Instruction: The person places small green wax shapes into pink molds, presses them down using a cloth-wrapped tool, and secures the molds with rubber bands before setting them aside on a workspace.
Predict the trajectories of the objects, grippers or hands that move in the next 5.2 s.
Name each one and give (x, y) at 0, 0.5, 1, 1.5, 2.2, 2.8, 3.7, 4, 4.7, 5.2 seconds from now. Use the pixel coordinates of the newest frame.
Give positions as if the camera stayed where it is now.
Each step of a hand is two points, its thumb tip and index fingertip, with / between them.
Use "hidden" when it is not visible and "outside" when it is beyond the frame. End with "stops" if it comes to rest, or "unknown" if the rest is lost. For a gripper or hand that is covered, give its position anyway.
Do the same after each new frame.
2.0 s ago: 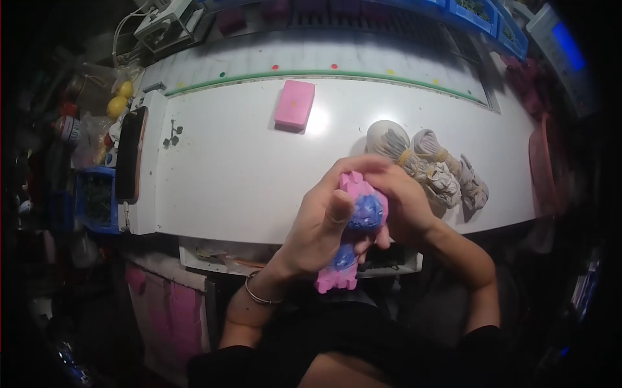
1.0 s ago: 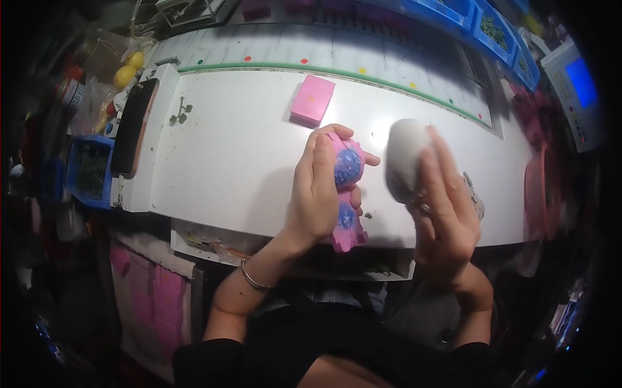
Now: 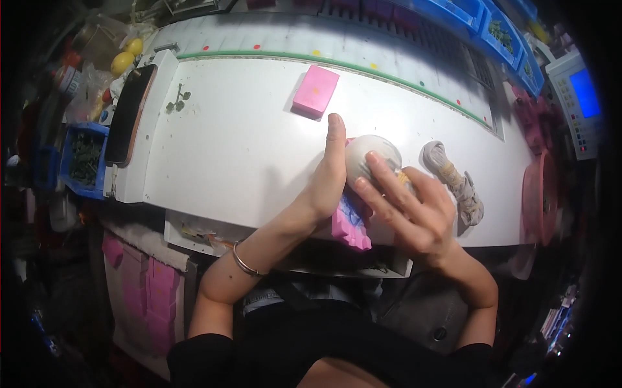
pink mold with blue cavity: (351, 215) (354, 192) (362, 227) (369, 175) (388, 147) (371, 167) (401, 175) (381, 167) (192, 15) (196, 14)
large cloth powder pouch: (375, 165) (401, 170) (387, 173) (379, 215) (377, 191) (386, 189) (415, 174) stops
left hand: (325, 106)/(391, 151) (316, 107)/(373, 147) (354, 127)/(371, 145) (356, 131)/(357, 116) (360, 139)/(368, 157) (352, 139)/(367, 153) (382, 187)/(376, 155) (362, 152)/(376, 159) (197, 22)/(185, 18) (314, 71)/(288, 53)
right hand: (379, 197)/(362, 178) (397, 197)/(385, 182) (404, 207)/(381, 179) (398, 245)/(390, 222) (383, 227)/(367, 208) (387, 224)/(376, 203) (390, 190)/(404, 158) (381, 180)/(400, 143) (329, 198)/(326, 167) (333, 191)/(332, 158)

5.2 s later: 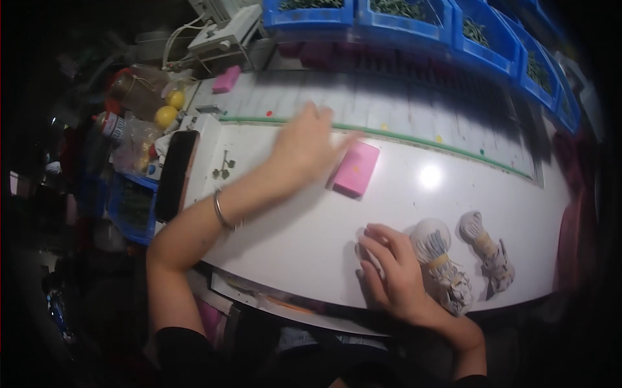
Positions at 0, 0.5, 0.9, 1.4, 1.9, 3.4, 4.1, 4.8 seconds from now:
pink mold with yellow cavity: (357, 169) (397, 243) (387, 253) (389, 292) (383, 295) (375, 314) (368, 306) (381, 298)
green wax piece: hidden hidden (383, 227) (394, 259) (395, 263) (390, 274) (390, 280) hidden
left hand: (352, 138)/(325, 117) (409, 248)/(401, 237) (372, 206)/(401, 224) (383, 245)/(405, 264) (384, 242)/(403, 277) (393, 288)/(402, 275) (376, 281)/(392, 269) (359, 241)/(392, 244)
right hand: (366, 265)/(367, 237) (385, 266)/(421, 213) (382, 292)/(403, 283) (414, 266)/(415, 249) (411, 264)/(416, 250) (398, 291)/(411, 281) (405, 315)/(411, 317) (517, 137)/(502, 132)

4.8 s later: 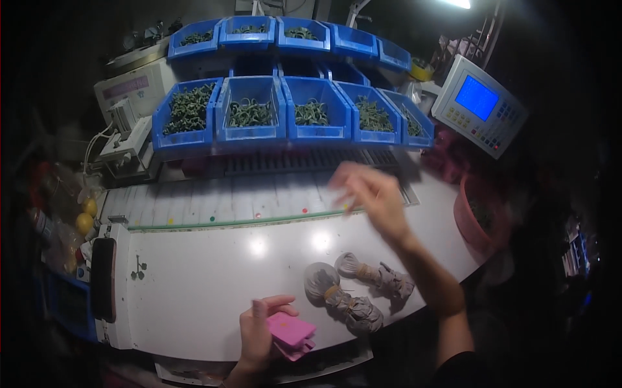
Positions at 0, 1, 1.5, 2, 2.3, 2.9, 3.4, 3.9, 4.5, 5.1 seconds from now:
pink mold with yellow cavity: (291, 335) (276, 335) (270, 323) (261, 320) (265, 319) (269, 322) (260, 324) (267, 315) (265, 319) (280, 314)
large cloth powder pouch: (330, 290) (291, 296) (305, 292) (321, 293) (314, 287) (311, 293) (319, 298) (309, 325) (306, 319) (323, 299)
left hand: (254, 298)/(287, 297) (257, 288)/(296, 308) (254, 282)/(295, 301) (239, 284)/(286, 293) (241, 284)/(290, 290) (251, 284)/(292, 297) (249, 287)/(280, 282) (252, 295)/(265, 270) (262, 294)/(264, 272) (275, 313)/(293, 286)
right hand: (349, 182)/(338, 183) (319, 314)/(288, 303) (312, 316)/(289, 309) (349, 310)/(324, 277) (350, 298)/(320, 274) (343, 301)/(321, 274) (353, 311)/(323, 282) (352, 333)/(316, 306) (349, 321)/(310, 294) (303, 318)/(296, 297)

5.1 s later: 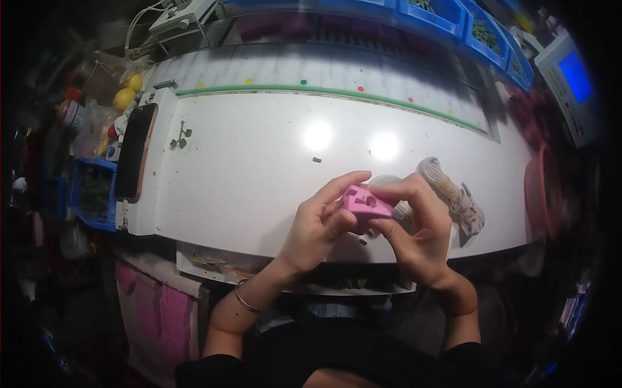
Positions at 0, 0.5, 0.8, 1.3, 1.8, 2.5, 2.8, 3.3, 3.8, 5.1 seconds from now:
pink mold with yellow cavity: (365, 206) (254, 126) (177, 62) (185, 52) (185, 48) hidden hidden hidden hidden hidden
left hand: (347, 205)/(368, 177) (233, 100)/(274, 109) (183, 65)/(188, 68) (191, 54)/(181, 57) (267, 55)/(260, 45) (350, 35)/(346, 26) (368, 42)/(363, 35) (326, 41)/(326, 30) (290, 37)/(274, 25) (325, 135)/(325, 76)
right hand: (372, 221)/(374, 190) (398, 215)/(397, 178) (413, 201)/(406, 181) (416, 185)/(412, 170) (433, 89)/(433, 80) (409, 58)/(415, 43) (409, 51)/(412, 42) (413, 57)/(416, 49) (386, 45)/(387, 37) (405, 158)/(414, 105)

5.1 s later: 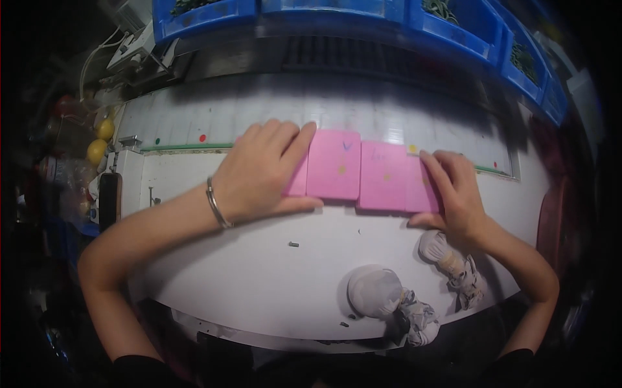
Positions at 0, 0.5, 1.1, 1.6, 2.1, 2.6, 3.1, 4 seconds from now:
pink mold with yellow dot: hidden (249, 159) (250, 161) (259, 170) stops
pink mold with yellow dot: (296, 177) (303, 188) (303, 186) (298, 181) stops
pink mold marked V: (334, 166) (338, 183) stops
pink mold with blue writing: (383, 177) (386, 190) stops
small pink mold with yellow dot: hidden hidden hidden hidden (481, 180) (477, 190) stops
left hand: (312, 202)/(310, 125) (319, 214)/(325, 138) (315, 217)/(323, 141) (324, 216)/(331, 143) (314, 211)/(324, 138) (278, 285)/(234, 231) (115, 337)/(90, 317) (208, 346)/(172, 337)
right hand: (409, 221)/(425, 154) (409, 212)/(426, 147) (403, 178)/(408, 120) (413, 58)/(418, 48) (476, 198)/(488, 164) (479, 198)/(484, 170) (269, 276)/(251, 269) (193, 330)/(170, 325)

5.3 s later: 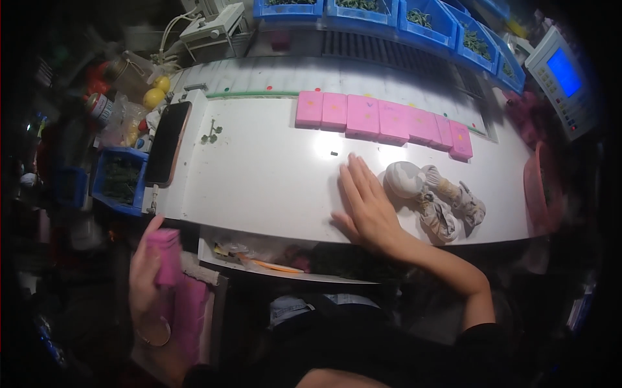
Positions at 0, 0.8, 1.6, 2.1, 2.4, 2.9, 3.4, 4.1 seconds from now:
pink mold with red writing: (164, 256) (355, 181) (343, 198) (342, 199) (348, 210) (346, 205) (347, 208) (329, 204)
dark rubber band: (163, 242) (365, 175) (349, 182) (349, 184) (363, 177) (353, 165) stops
left hand: (156, 245)/(160, 217) (368, 194)/(350, 148) (355, 208)/(331, 166) (349, 211)/(332, 167) (344, 223)/(334, 170) (334, 230)/(343, 175) (337, 223)/(340, 174) (330, 224)/(318, 175)
right hand: (341, 205)/(349, 165) (385, 206)/(386, 186) (369, 195)/(368, 181) (371, 189)/(375, 182) (376, 190)/(375, 187) (368, 190)/(371, 184) (338, 224)/(349, 208) (348, 215)/(335, 170)

